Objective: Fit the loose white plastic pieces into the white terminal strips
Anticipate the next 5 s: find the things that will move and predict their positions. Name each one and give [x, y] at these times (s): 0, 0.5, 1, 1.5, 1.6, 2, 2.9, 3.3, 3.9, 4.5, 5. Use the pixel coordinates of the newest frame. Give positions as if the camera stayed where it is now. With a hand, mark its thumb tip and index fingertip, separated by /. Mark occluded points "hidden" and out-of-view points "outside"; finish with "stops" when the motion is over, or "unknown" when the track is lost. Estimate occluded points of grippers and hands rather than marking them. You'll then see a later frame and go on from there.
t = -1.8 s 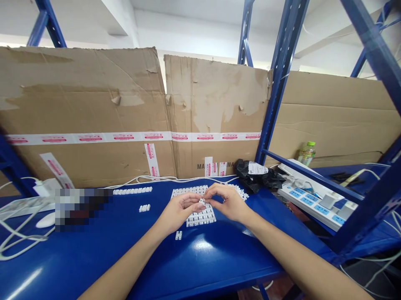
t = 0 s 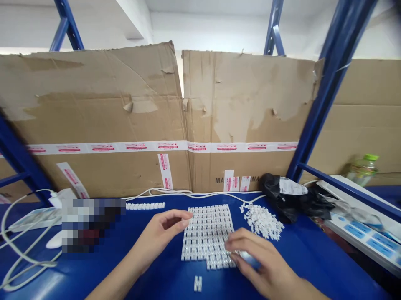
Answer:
white terminal block: [190, 219] [145, 216] [138, 236] [150, 235] [150, 235] [148, 235] [142, 236] stops
white terminal block: [198, 284] [198, 284] [198, 284] [198, 284] [198, 284] [198, 284] [218, 215] [213, 216] [222, 223] [227, 229] [232, 233]
left hand: [191, 219]/[192, 217] [144, 223]/[147, 222] [143, 236]/[144, 230] [162, 234]/[161, 221] [166, 227]/[157, 212] [152, 222]/[141, 207] [220, 220]/[208, 199] [219, 220]/[215, 207] [226, 227]/[223, 217] [233, 235]/[227, 226] [238, 241]/[232, 229]

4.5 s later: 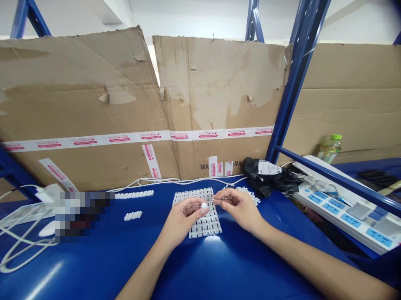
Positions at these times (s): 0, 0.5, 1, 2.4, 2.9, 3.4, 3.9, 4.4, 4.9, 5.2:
white terminal block: [204, 206] [208, 208] [208, 209] [209, 211] [210, 214] [212, 213] [211, 214] [204, 212] [147, 209] [145, 213]
left hand: [210, 210]/[206, 204] [213, 214]/[210, 206] [212, 214]/[213, 204] [212, 214]/[216, 205] [213, 217]/[217, 210] [212, 216]/[213, 209] [212, 216]/[216, 207] [207, 214]/[208, 210] [154, 210]/[155, 205] [148, 215]/[150, 209]
right hand: [218, 202]/[217, 200] [213, 208]/[211, 209] [215, 208]/[213, 209] [218, 215]/[211, 219] [214, 212]/[208, 210] [215, 211]/[216, 206] [215, 213]/[216, 209] [217, 213]/[208, 214] stops

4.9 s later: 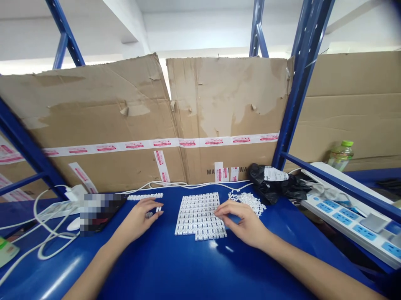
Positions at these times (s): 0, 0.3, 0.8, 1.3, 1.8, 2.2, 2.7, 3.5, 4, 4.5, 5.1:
white terminal block: [198, 237] [198, 237] [198, 237] [197, 241] [196, 246] [206, 201] [215, 200] [218, 203] stops
left hand: [164, 211]/[164, 207] [158, 216]/[160, 210] [155, 216]/[158, 210] [203, 262]/[211, 242] [191, 254]/[200, 241] [210, 207]/[212, 200] [218, 203]/[216, 198] [222, 207]/[219, 202] [223, 210]/[221, 205] [221, 206]/[218, 202] [222, 207]/[220, 202]
right hand: [221, 217]/[214, 219] [221, 217]/[215, 220] [227, 208]/[221, 210] [238, 209]/[225, 202] [237, 206]/[234, 210] [238, 198]/[232, 196] [237, 199]/[234, 199] [228, 202]/[226, 202] [226, 205]/[222, 208] [227, 200]/[226, 200] [228, 201]/[224, 200]

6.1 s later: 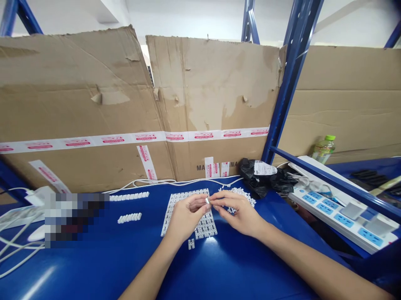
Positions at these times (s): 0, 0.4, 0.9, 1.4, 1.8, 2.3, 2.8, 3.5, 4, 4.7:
white terminal block: [207, 201] [193, 197] [183, 242] [186, 256] stops
white terminal block: [191, 244] [191, 244] [191, 244] [194, 251] [196, 208] [194, 195] [203, 201] [209, 207] stops
left hand: [213, 206]/[210, 198] [197, 192]/[196, 192] [187, 244]/[188, 241] [196, 253]/[204, 249] [201, 212]/[202, 206] [200, 197]/[199, 191] [207, 205]/[205, 196] [213, 212]/[214, 208] [212, 209]/[210, 205] [215, 213]/[214, 208]
right hand: [218, 208]/[208, 206] [217, 207]/[208, 204] [215, 215]/[207, 216] [225, 201]/[218, 196] [221, 201]/[218, 205] [223, 202]/[217, 206] [219, 199]/[216, 198] [214, 207]/[210, 208] [216, 205]/[207, 203] [216, 209]/[211, 210]

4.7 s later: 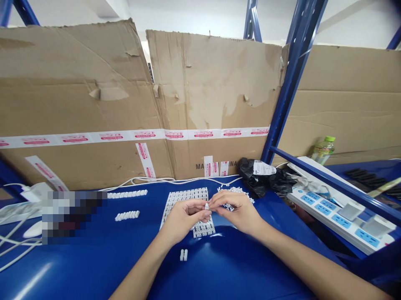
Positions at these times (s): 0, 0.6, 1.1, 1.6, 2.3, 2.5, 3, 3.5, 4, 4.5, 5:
white terminal block: [184, 255] [184, 255] [184, 255] [184, 255] [182, 259] [185, 267] [186, 271] stops
white terminal block: [207, 207] [206, 208] [204, 202] [195, 209] [190, 258] [193, 266] [193, 270] stops
white terminal block: [197, 234] [197, 234] [197, 234] [197, 234] [197, 234] [197, 234] [197, 234] [195, 238] [200, 196] [207, 207] [205, 208]
left hand: [213, 212]/[212, 207] [212, 213]/[211, 209] [207, 206]/[207, 198] [202, 213]/[202, 208] [193, 263]/[204, 255] [195, 273]/[206, 265] [194, 243]/[203, 233] [193, 243]/[201, 237] [204, 193]/[203, 193] [211, 211]/[206, 196] [211, 211]/[206, 197]
right hand: [214, 208]/[209, 209] [214, 209]/[208, 212] [218, 203]/[209, 201] [218, 201]/[212, 200] [220, 198]/[214, 197] [227, 193]/[221, 192] [224, 199]/[213, 192] [226, 201]/[219, 205] [220, 193]/[218, 193] [214, 205]/[210, 206] [214, 208]/[207, 209]

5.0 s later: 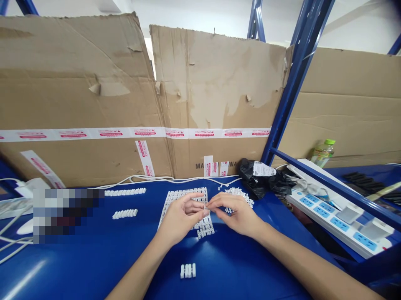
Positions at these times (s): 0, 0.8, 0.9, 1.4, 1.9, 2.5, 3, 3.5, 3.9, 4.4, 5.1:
white terminal block: [205, 208] [203, 205] [204, 206] [206, 209] [207, 211] [199, 270] [199, 266] stops
white terminal block: [201, 234] [201, 234] [201, 234] [201, 234] [201, 234] [201, 234] [202, 235] [201, 236] [195, 208] [199, 199] [207, 206]
left hand: [211, 211]/[206, 197] [209, 209]/[205, 203] [210, 211]/[204, 202] [210, 214]/[206, 197] [210, 214]/[211, 204] [200, 279]/[208, 263] [202, 245]/[207, 229] [199, 242]/[209, 239] [201, 209]/[205, 203] [203, 199]/[203, 196] [210, 210]/[207, 200]
right hand: [214, 208]/[206, 209] [216, 201]/[211, 200] [214, 202]/[208, 198] [211, 210]/[207, 209] [210, 210]/[211, 205] [212, 203]/[212, 206] [229, 202]/[221, 198] [226, 205]/[225, 210] [228, 207]/[217, 205] [224, 203]/[214, 205] [217, 202]/[214, 199]

